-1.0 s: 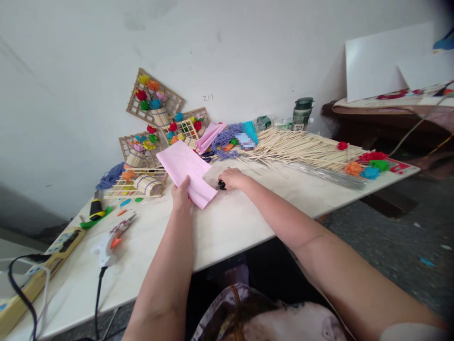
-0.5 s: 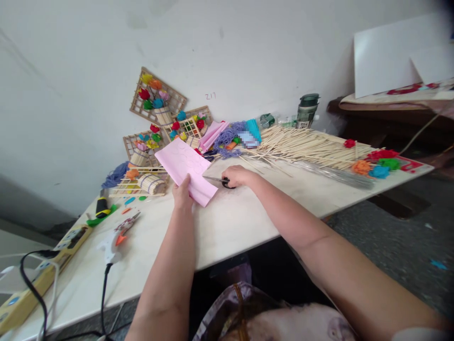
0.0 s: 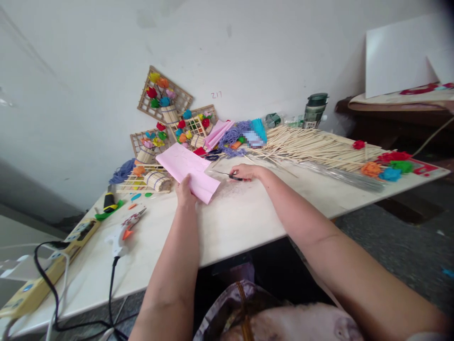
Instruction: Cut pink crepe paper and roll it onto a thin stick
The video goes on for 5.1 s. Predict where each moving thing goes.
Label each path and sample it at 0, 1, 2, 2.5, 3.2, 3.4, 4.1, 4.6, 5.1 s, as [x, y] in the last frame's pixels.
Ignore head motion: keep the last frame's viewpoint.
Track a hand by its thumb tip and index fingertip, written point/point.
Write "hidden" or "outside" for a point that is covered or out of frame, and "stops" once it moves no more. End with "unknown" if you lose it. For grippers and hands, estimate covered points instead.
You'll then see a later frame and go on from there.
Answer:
black-handled scissors: [229, 175] [220, 177] [219, 178] [219, 178] [217, 177] stops
pink crepe paper sheet: [189, 171] [196, 171] [194, 171] [193, 171] [199, 171] stops
left hand: [191, 175]/[186, 172] [198, 175]/[195, 172] [196, 174]/[194, 171] [195, 174]/[193, 171] [200, 174]/[199, 172] stops
right hand: [228, 181]/[230, 179] [217, 180]/[224, 184] [215, 180]/[221, 183] [214, 182]/[224, 182] [214, 177]/[221, 183] [214, 177]/[221, 182] [212, 181]/[219, 184] [211, 181]/[219, 183] [213, 177]/[219, 183]

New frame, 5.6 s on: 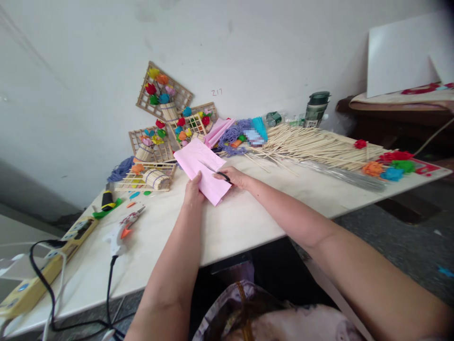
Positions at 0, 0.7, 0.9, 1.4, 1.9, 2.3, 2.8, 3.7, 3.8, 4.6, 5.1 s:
pink crepe paper sheet: [201, 170] [200, 174] [200, 175] [203, 179] [201, 178] [201, 179] [202, 177] [205, 177] stops

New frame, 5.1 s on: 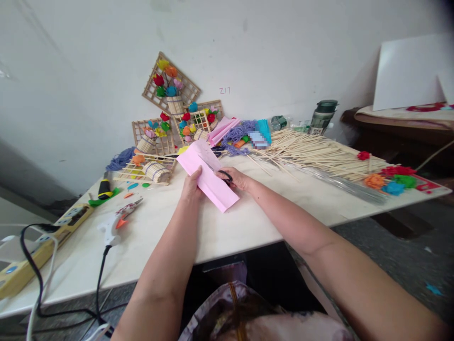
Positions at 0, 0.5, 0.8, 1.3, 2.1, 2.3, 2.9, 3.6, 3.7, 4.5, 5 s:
pink crepe paper sheet: [207, 176] [207, 177] [207, 178] [207, 180] [212, 182] [212, 182] [211, 183] [214, 186] [215, 187] [215, 187] [218, 190]

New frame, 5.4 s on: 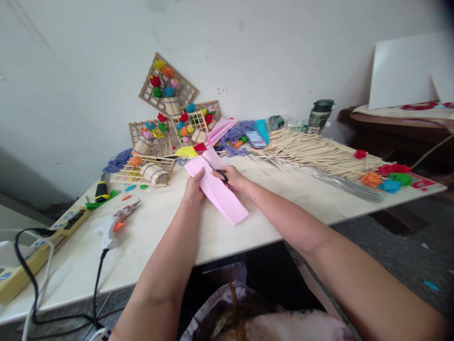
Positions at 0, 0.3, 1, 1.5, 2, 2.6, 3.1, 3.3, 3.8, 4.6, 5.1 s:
black-handled scissors: [215, 170] [216, 170] [217, 169] [216, 176] [222, 163] [232, 166] [231, 168] [229, 168] [224, 162] [233, 158] [239, 154]
pink crepe paper sheet: [216, 190] [217, 191] [217, 189] [208, 183] [217, 163] [190, 166] [193, 164] [192, 168] stops
pink crepe paper strip: hidden hidden hidden hidden [235, 178] [235, 178] [233, 175] [232, 175] [220, 165] [230, 169] [226, 163]
left hand: [206, 169]/[205, 166] [208, 170]/[208, 167] [205, 170]/[206, 168] [190, 167]/[191, 165] [210, 169]/[209, 170] [185, 180]/[178, 166] [199, 178]/[197, 171] [202, 173]/[203, 172] [221, 171]/[219, 177] [220, 178]/[215, 170] [197, 165]/[209, 167]
right hand: [211, 173]/[215, 178] [212, 171]/[217, 177] [213, 170]/[217, 175] [211, 185]/[212, 178] [217, 168]/[218, 163] [237, 171]/[236, 167] [234, 174]/[233, 171] [233, 175]/[232, 171] [221, 171]/[221, 163] [225, 163]/[229, 158] [231, 159]/[235, 154]

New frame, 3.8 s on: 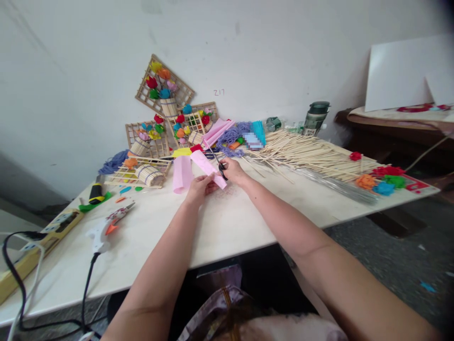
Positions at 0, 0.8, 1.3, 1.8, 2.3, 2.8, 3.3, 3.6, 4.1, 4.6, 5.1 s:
black-handled scissors: [219, 164] [228, 160] [234, 156] [237, 155] [234, 154] [224, 160] [217, 169] [213, 172] [209, 176] stops
pink crepe paper strip: [209, 169] [218, 173] [215, 167] [216, 169] [212, 167] [201, 173] [181, 169] [176, 170] [182, 170] stops
left hand: [215, 173]/[214, 179] [215, 181]/[211, 172] [192, 167]/[204, 169] [209, 176]/[213, 171] [182, 165]/[201, 166] [204, 171]/[203, 167] [184, 168]/[186, 166] [179, 169]/[183, 167] [186, 170]/[187, 166] stops
right hand: [216, 173]/[216, 165] [220, 165]/[224, 160] [226, 161]/[230, 156] [230, 157]/[234, 153] [227, 160]/[230, 154] [217, 164]/[222, 159] [213, 166]/[214, 173] [210, 172]/[210, 179] [205, 177]/[208, 183] stops

